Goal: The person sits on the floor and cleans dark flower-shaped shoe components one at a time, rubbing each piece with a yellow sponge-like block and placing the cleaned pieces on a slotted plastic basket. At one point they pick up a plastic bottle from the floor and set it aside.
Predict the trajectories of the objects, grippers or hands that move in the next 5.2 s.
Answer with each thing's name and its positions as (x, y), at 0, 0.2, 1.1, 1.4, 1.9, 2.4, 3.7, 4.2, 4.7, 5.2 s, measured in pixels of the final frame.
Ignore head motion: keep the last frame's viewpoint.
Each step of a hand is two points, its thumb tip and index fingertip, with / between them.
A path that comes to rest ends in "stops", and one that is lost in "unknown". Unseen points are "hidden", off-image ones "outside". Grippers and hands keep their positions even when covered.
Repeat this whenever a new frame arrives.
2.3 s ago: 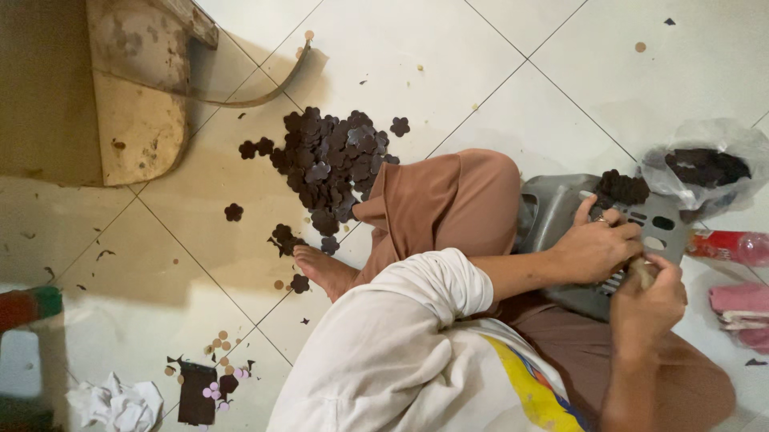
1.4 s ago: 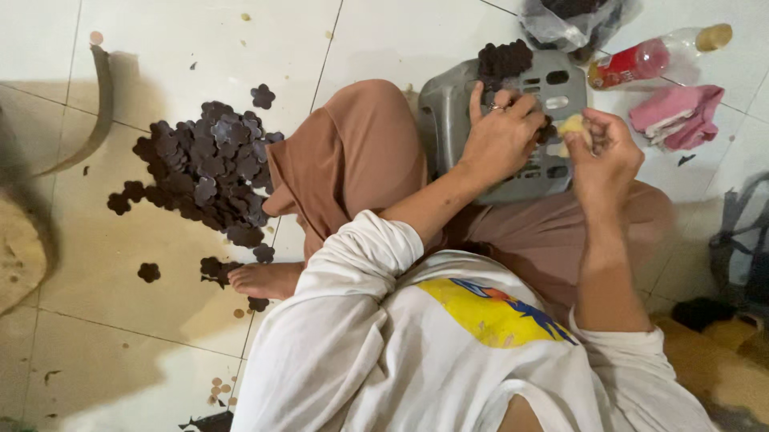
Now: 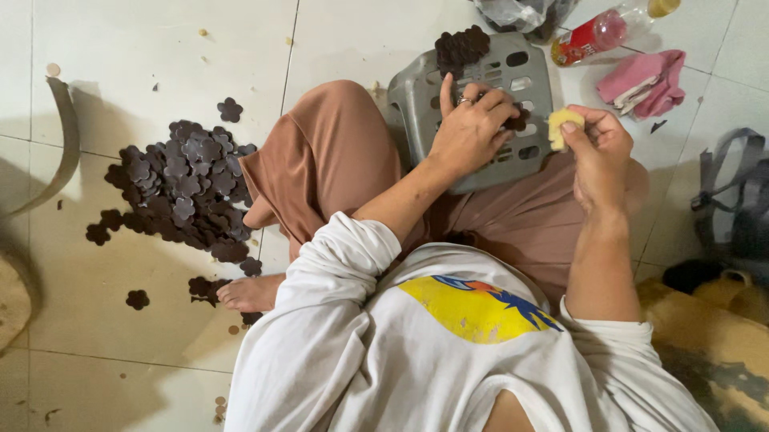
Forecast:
yellow sponge-like block: (562, 125) (564, 126) (525, 113) (549, 109) (546, 121) (546, 127) (548, 135) (529, 159) (519, 142) (528, 136)
dark flower-shaped piece: (518, 118) (520, 119) (517, 122) (523, 123) (521, 127) (521, 125) (513, 136) (512, 139) stops
left hand: (507, 137)/(514, 118) (504, 130)/(514, 122) (500, 142)/(510, 138) (504, 144)/(514, 138) (501, 148)/(512, 142) (507, 144)/(508, 143) (499, 137)/(512, 125) (500, 135)/(506, 130) (502, 143)/(508, 118) (499, 146)/(514, 123)
right hand: (566, 124)/(571, 108) (567, 123)/(573, 108) (529, 107)/(526, 103) (552, 109)/(551, 101) (553, 122)/(544, 116) (545, 127)/(540, 122) (547, 138)/(555, 119) (531, 159)/(531, 147) (521, 141)/(515, 135) (535, 142)/(527, 133)

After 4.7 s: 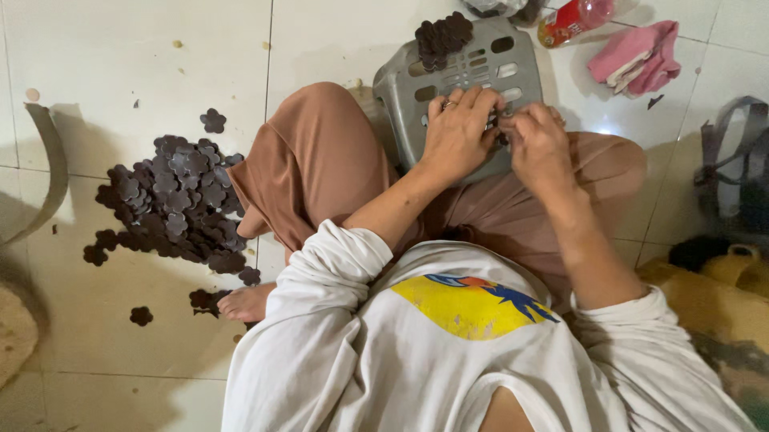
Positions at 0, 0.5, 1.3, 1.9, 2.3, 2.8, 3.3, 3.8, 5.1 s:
yellow sponge-like block: (512, 130) (521, 123) (534, 124) (533, 150) (519, 137) (511, 146) (509, 136) (511, 135) (558, 111)
dark flower-shaped piece: (501, 132) (506, 132) (497, 134) (501, 136) (499, 137) (502, 134) (499, 136) (500, 136) (528, 110)
left hand: (494, 132)/(498, 106) (491, 135)/(504, 111) (496, 127)/(496, 121) (492, 122)/(488, 120) (496, 137)/(502, 120) (494, 135)/(501, 120) (492, 137)/(500, 122) (494, 133)/(499, 119) (521, 115)/(513, 106)
right hand: (514, 128)/(507, 122) (528, 128)/(519, 119) (533, 127)/(540, 110) (528, 146)/(533, 139) (512, 136)/(518, 121) (517, 158)/(516, 147) (511, 145)/(511, 136) (512, 133)/(515, 127) (559, 108)/(565, 104)

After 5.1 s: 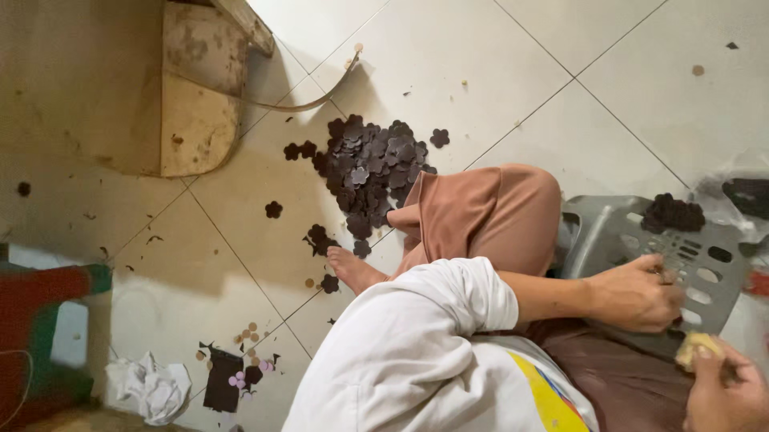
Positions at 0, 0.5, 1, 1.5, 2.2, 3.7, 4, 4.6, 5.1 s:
yellow sponge-like block: (697, 350) (676, 328) (664, 346) (675, 337) (645, 356) (632, 339) (615, 337) (639, 343) (609, 342)
dark flower-shaped piece: (675, 324) (662, 330) (649, 335) (653, 332) (634, 336) (616, 322) (608, 321) stops
left hand: (665, 322)/(663, 310) (671, 322)/(675, 309) (660, 321)/(670, 311) (666, 320)/(669, 312) (632, 314)/(631, 315) (612, 329)/(626, 321) (603, 324)/(623, 318) (609, 320)/(610, 308) (615, 313)/(613, 309)
right hand: (701, 348)/(708, 350) (679, 325)/(692, 332) (661, 351)/(666, 349) (675, 343)/(684, 344) (645, 360)/(648, 349) (630, 332)/(642, 334) (611, 338)/(623, 338) (636, 342)/(647, 338) (603, 343)/(616, 342)

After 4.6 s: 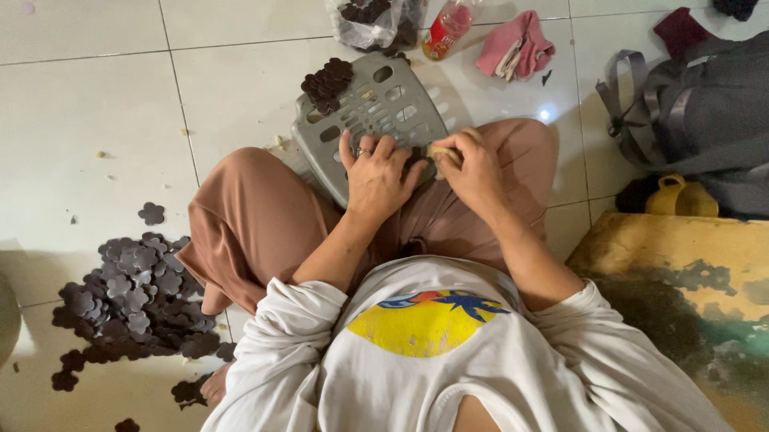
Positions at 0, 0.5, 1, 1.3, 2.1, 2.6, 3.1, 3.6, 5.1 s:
yellow sponge-like block: (442, 155) (434, 174) (442, 154) (421, 155) (438, 156) (458, 139) (447, 143) (443, 151) (455, 132)
left hand: (415, 165)/(407, 157) (411, 158)/(407, 157) (411, 161)/(407, 153) (401, 159)/(395, 146) (415, 166)/(411, 136) (419, 170)/(414, 146) (422, 167)/(419, 145) (424, 165)/(420, 144) (419, 166)/(427, 134)
right hand: (440, 157)/(441, 147) (432, 178)/(436, 169) (440, 154)/(441, 140) (415, 158)/(418, 140) (430, 159)/(447, 147) (456, 131)/(466, 130) (444, 144)/(459, 135) (438, 150)/(454, 141) (454, 126)/(469, 130)

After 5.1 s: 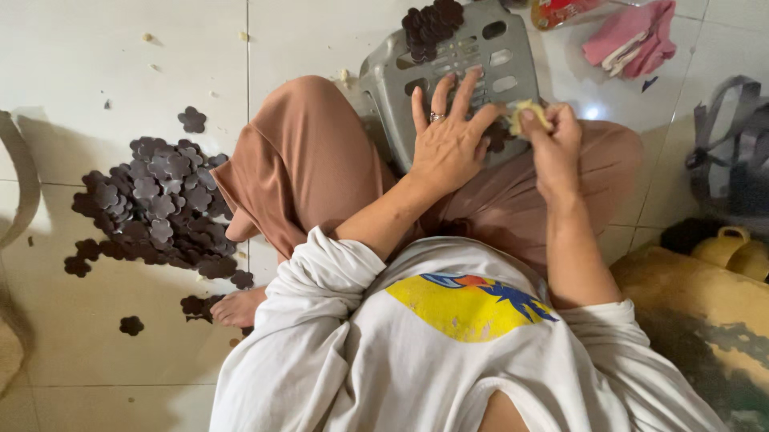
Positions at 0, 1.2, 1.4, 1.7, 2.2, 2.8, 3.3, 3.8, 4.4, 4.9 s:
yellow sponge-like block: (526, 116) (505, 120) (509, 128) (510, 123) (515, 114) (511, 121) (517, 126) (514, 125) (506, 124) (505, 153)
left hand: (479, 143)/(500, 112) (491, 133)/(482, 110) (481, 140)/(480, 114) (482, 138)/(483, 115) (481, 140)/(483, 119) (480, 140)/(486, 121) (479, 139)/(486, 125) (479, 139)/(485, 129) (486, 136)/(484, 118) (486, 133)/(483, 119)
right hand: (528, 109)/(542, 118) (503, 119)/(514, 113) (494, 129)/(504, 120) (497, 118)/(503, 116) (508, 115)/(511, 111) (500, 124)/(508, 121) (502, 123)/(510, 121) (501, 123)/(511, 119) (503, 122)/(513, 122) (507, 134)/(515, 135)

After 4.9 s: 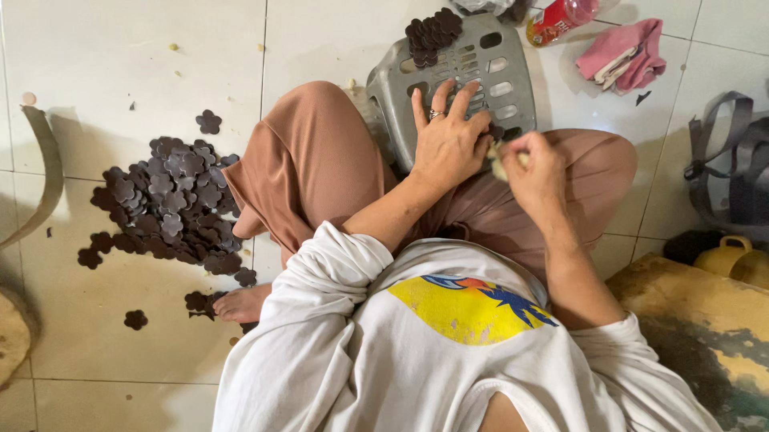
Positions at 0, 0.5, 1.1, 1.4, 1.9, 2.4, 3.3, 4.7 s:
yellow sponge-like block: (505, 162) (493, 167) (510, 164) (546, 150) (537, 158) (489, 128) (451, 41) (489, 10)
dark flower-shaped piece: (493, 134) (487, 129) hidden hidden hidden hidden outside (388, 11)
gray slotted plastic basket: (453, 94) (453, 94) (453, 94) (453, 94) (453, 94) (444, 75) outside (405, 0)
left hand: (486, 141)/(483, 128) (482, 135)/(475, 125) (490, 131)/(500, 141) (486, 159)/(491, 151) (452, 170)/(454, 167) (448, 184)/(454, 181) outside outside
right hand: (506, 144)/(514, 145) (496, 152)/(504, 150) (503, 146)/(505, 130) (569, 133)/(565, 122) (540, 143)/(550, 123) (471, 122)/(468, 92) (431, 40)/outside (472, 11)/outside

